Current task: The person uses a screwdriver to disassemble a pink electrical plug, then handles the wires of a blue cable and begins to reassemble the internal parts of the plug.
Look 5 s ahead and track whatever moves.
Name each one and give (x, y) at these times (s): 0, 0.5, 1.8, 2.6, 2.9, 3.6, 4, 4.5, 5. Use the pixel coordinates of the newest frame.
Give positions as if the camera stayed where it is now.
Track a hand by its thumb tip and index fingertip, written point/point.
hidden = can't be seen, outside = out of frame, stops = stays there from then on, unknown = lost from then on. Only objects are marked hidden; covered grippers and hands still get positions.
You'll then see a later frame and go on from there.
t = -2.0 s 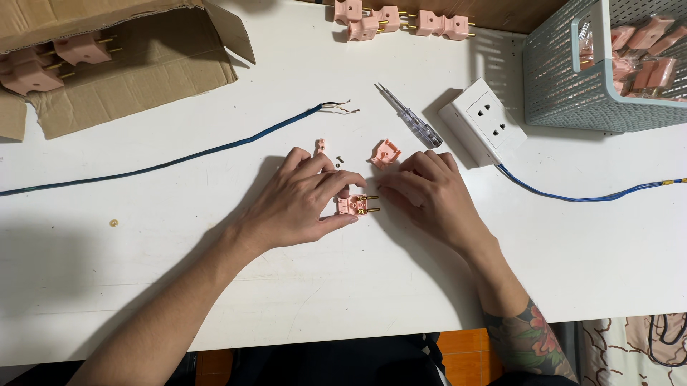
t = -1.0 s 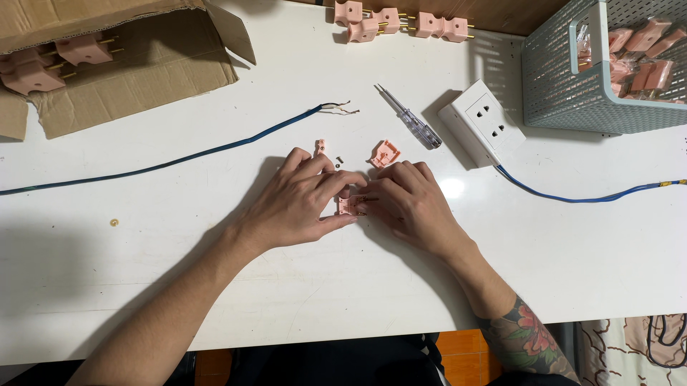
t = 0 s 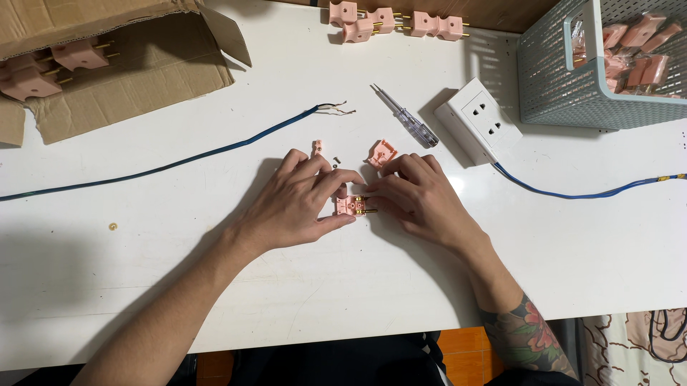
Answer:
pink plug base with brass prongs: (350, 206) (357, 205) (357, 205) (357, 205) (357, 205) (353, 201) (355, 196) (355, 192) (353, 187)
blue cable with stripped ends: (180, 162) (179, 165) (179, 195) (185, 187) (183, 186) (183, 196) stops
brass plug prong: (365, 198) (365, 198) (365, 198) (365, 198) (365, 198) (365, 193) (367, 188) (366, 184) (367, 180)
left hand: (352, 216)/(356, 182) (330, 113)/(314, 99) (346, 204)/(341, 211) (350, 208)/(343, 207) (348, 201)/(325, 194) (346, 209)/(335, 202) (348, 204)/(339, 194) (348, 196)/(332, 196) (351, 195)/(332, 188)
right hand: (372, 200)/(372, 189) (376, 192)/(377, 182) (375, 195)/(377, 191) (377, 196)/(382, 183) (377, 195)/(377, 187) (370, 198)/(372, 194) (372, 192)/(373, 189) (372, 188)/(373, 185) (370, 183)/(371, 183)

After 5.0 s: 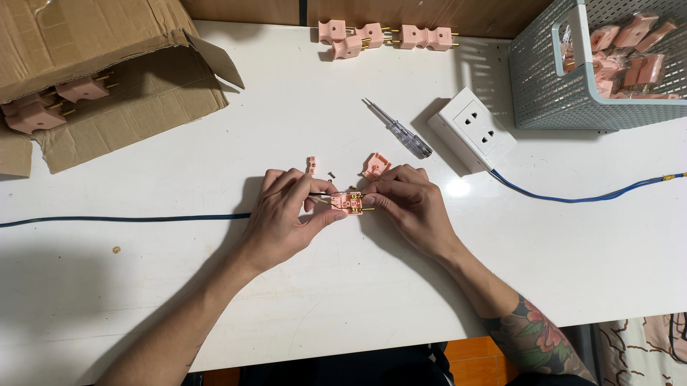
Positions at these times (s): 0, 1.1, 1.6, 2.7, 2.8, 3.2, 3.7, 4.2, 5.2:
pink plug base with brass prongs: (347, 202) (343, 215) stops
blue cable with stripped ends: (178, 219) (148, 224) (140, 221) (159, 214) (164, 217) (157, 216) (168, 206) (172, 204) (174, 207)
left hand: (344, 210)/(325, 204) (328, 203)/(327, 207) (339, 202)/(331, 203) (351, 204)/(326, 211) (353, 207)/(326, 212) (331, 196)/(322, 213) (338, 196)/(332, 207) (339, 195)/(333, 208) (352, 220)/(341, 202)
right hand: (363, 198)/(365, 197) (360, 209)/(354, 205) (357, 203)/(350, 195) (360, 204)/(354, 196) (360, 205)/(356, 196) (373, 199)/(369, 190) (371, 198)/(368, 191) (369, 198)/(366, 191) (359, 202)/(357, 193)

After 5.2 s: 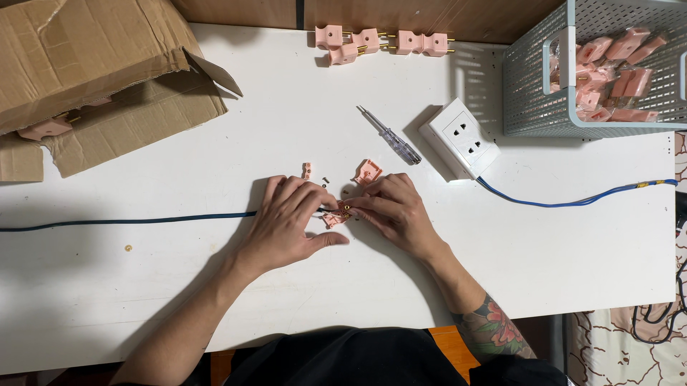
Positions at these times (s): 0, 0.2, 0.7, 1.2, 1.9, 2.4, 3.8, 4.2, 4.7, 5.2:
clear-handled tester screwdriver: (391, 137) (391, 137) (391, 137) (391, 137) (391, 137) (415, 151) (387, 182) (391, 186) (393, 195) (409, 193)
right hand: (350, 210)/(348, 203) (351, 206)/(347, 202) (359, 209)/(351, 206) (364, 209)/(356, 207) (400, 178)/(400, 162) (423, 160)/(433, 152) (355, 190)/(347, 192) (366, 194)/(357, 189) (363, 203)/(360, 200) (383, 196)/(375, 192)

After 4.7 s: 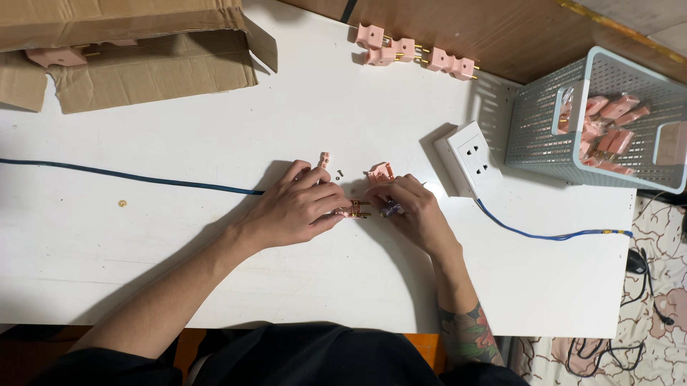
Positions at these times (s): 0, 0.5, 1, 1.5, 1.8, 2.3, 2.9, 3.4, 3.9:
clear-handled tester screwdriver: (406, 198) (419, 200) (410, 201) (395, 208) (394, 208) (395, 206) (395, 204) stops
right hand: (373, 201)/(372, 198) (391, 198)/(386, 193) (385, 205)/(378, 200) (360, 210)/(363, 206) (361, 209)/(359, 205) (363, 207)/(361, 202) (358, 206)/(360, 202) (364, 207)/(365, 197) (368, 211)/(360, 203)

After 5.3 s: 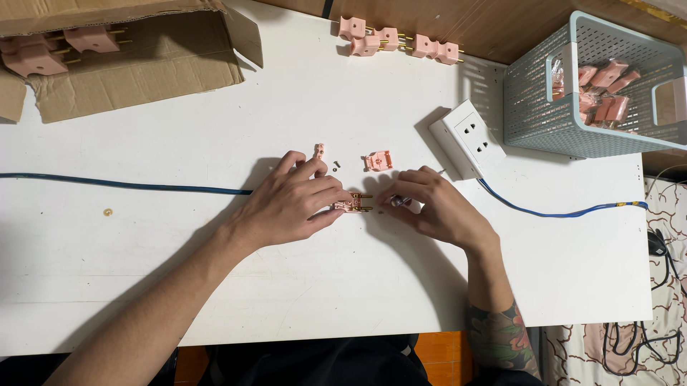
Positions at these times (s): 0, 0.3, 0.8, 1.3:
clear-handled tester screwdriver: (416, 190) (416, 192) (406, 200) (405, 199)
right hand: (385, 207)/(382, 203) (380, 222)/(381, 209) (369, 236)/(373, 223) (365, 229)/(371, 222)

